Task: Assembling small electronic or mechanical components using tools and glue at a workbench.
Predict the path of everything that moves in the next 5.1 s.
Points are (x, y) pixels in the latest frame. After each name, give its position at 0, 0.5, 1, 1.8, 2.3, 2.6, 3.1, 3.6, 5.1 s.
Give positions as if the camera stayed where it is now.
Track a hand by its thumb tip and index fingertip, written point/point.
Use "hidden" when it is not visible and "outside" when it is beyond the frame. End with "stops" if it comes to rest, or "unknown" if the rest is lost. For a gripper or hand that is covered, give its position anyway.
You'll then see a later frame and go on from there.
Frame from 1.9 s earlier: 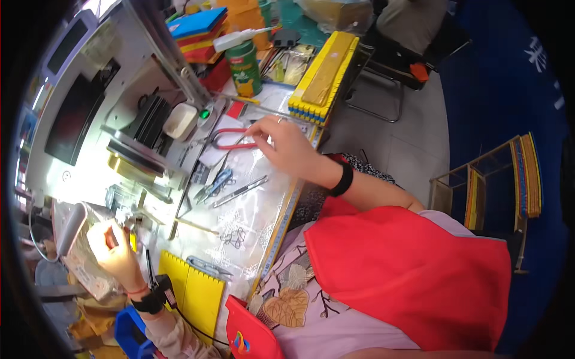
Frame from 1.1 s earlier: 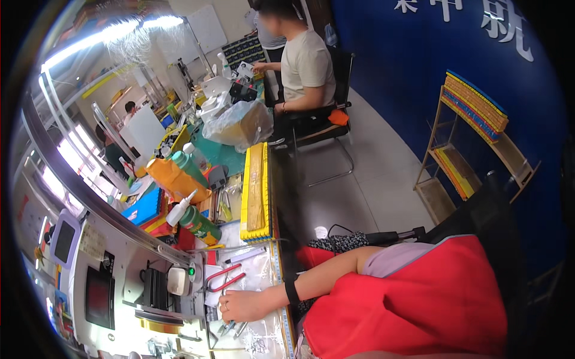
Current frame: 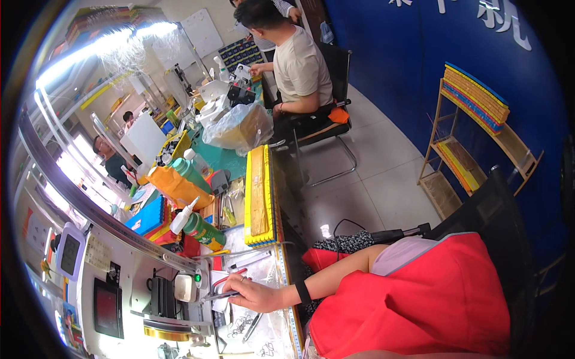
blue-handled thread snips: (222, 295) (225, 298) (238, 307) (196, 358) (190, 358) outside hidden hidden (209, 297)
left hand: (141, 296)/(134, 290) (149, 295)/(142, 289) (154, 295)/(147, 289) outside outside outside (142, 311)/(134, 307) (173, 346)/(167, 344) outside
right hand: (231, 301)/(225, 293) (232, 306)/(227, 301) (242, 316)/(235, 316) (187, 354)/outside (180, 355)/outside outside outside/(181, 358) (171, 355)/(171, 350) (232, 305)/(224, 301)

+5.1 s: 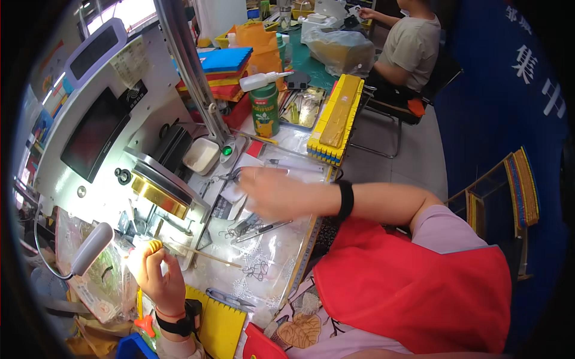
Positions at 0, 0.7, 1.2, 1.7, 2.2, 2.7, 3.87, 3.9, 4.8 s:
blue-handled thread snips: (232, 176) hidden hidden (254, 215) stops
white glue squeeze bottle: (260, 81) (186, 190) (176, 195) (251, 95) (271, 63) (268, 68) stops
flat metal tweezers: (263, 230) (263, 230) (263, 230) (263, 230) (263, 230) (264, 227) (248, 229) (254, 233) (257, 250)
left hand: (163, 254)/(162, 253) (173, 250)/(170, 248) (177, 253)/(172, 247) (174, 256)/(172, 247) (179, 248)/(178, 247) (191, 251)/(190, 251) (177, 247)/(174, 248) (176, 246)/(172, 246) (152, 207)/(143, 202)
right hand: (250, 199)/(244, 190) (168, 207)/(163, 189) (161, 203)/(162, 199) (256, 62)/(243, 67) (270, 58)/(288, 39) (287, 222)/(284, 212) (222, 248)/(212, 242) (229, 247)/(221, 243) (172, 171)/(168, 165)

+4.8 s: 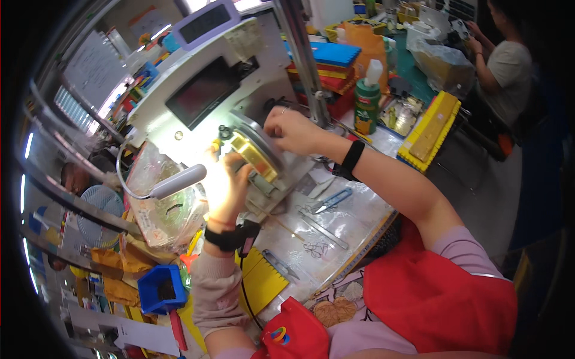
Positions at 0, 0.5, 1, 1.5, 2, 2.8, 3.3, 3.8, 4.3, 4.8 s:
left hand: (243, 166)/(237, 160) (289, 184)/(289, 184) (277, 194)/(280, 186) (287, 203)/(288, 200) (293, 201)/(296, 199) (360, 253)/(366, 251) (491, 245)/(498, 235) (455, 200)/(459, 199) (423, 157)/(429, 140) (442, 128)/(443, 125)
right hand: (271, 141)/(268, 135) (308, 180)/(300, 175) (333, 178)/(338, 168) outside unknown

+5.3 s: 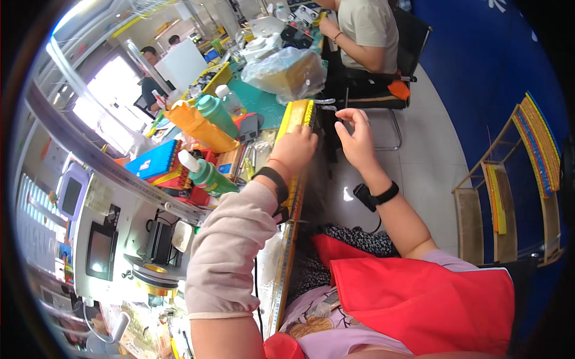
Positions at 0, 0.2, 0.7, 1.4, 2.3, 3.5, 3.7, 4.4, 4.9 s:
left hand: (310, 146)/(309, 140) (304, 146)/(304, 138) (231, 301)/(221, 296) (218, 326)/(205, 319) (214, 334)/(200, 324) (225, 341)/(220, 332) (236, 336)/(232, 324) (248, 323)/(249, 316) (201, 338)/(192, 339)
right hand: (338, 125)/(340, 116) (329, 133)/(331, 124) (237, 303)/(231, 297) unknown

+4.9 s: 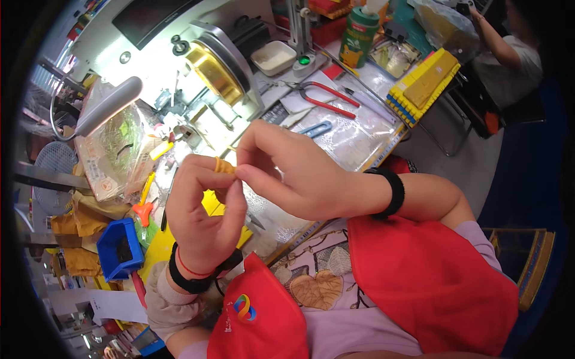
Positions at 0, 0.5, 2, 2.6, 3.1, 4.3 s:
left hand: (240, 184)/(229, 178) (173, 116)/(166, 113) (176, 166)/(170, 144) (199, 61)/(178, 50) (193, 109)/(176, 64) (149, 146)/(151, 136)
right hand: (244, 177)/(247, 162) (188, 127)/(192, 125) (243, 101)/(241, 89) (222, 58)/(211, 58) (226, 56)/(217, 57) (261, 52)/(256, 51)

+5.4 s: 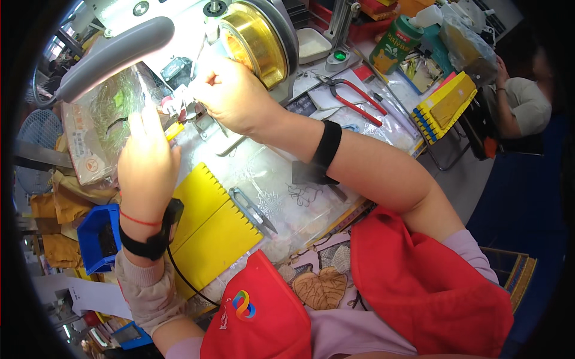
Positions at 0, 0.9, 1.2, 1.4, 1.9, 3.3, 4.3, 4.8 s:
thin wooden stick: hidden hidden hidden hidden (254, 135) (227, 112) (258, 152) (258, 152)
left hand: (165, 140)/(156, 104) (192, 22)/(196, 23) (186, 24)/(199, 20) (186, 81)/(198, 78) (154, 82)/(163, 70) (171, 98)/(180, 75) (180, 100)/(179, 100) (186, 102)/(185, 98)
right hand: (186, 92)/(197, 93) (189, 94)/(183, 92) (209, 104)/(215, 114) (209, 105)/(205, 112) (267, 145)/(269, 143) (258, 158)/(259, 150) (320, 198)/(301, 179) (327, 136)/(322, 129)

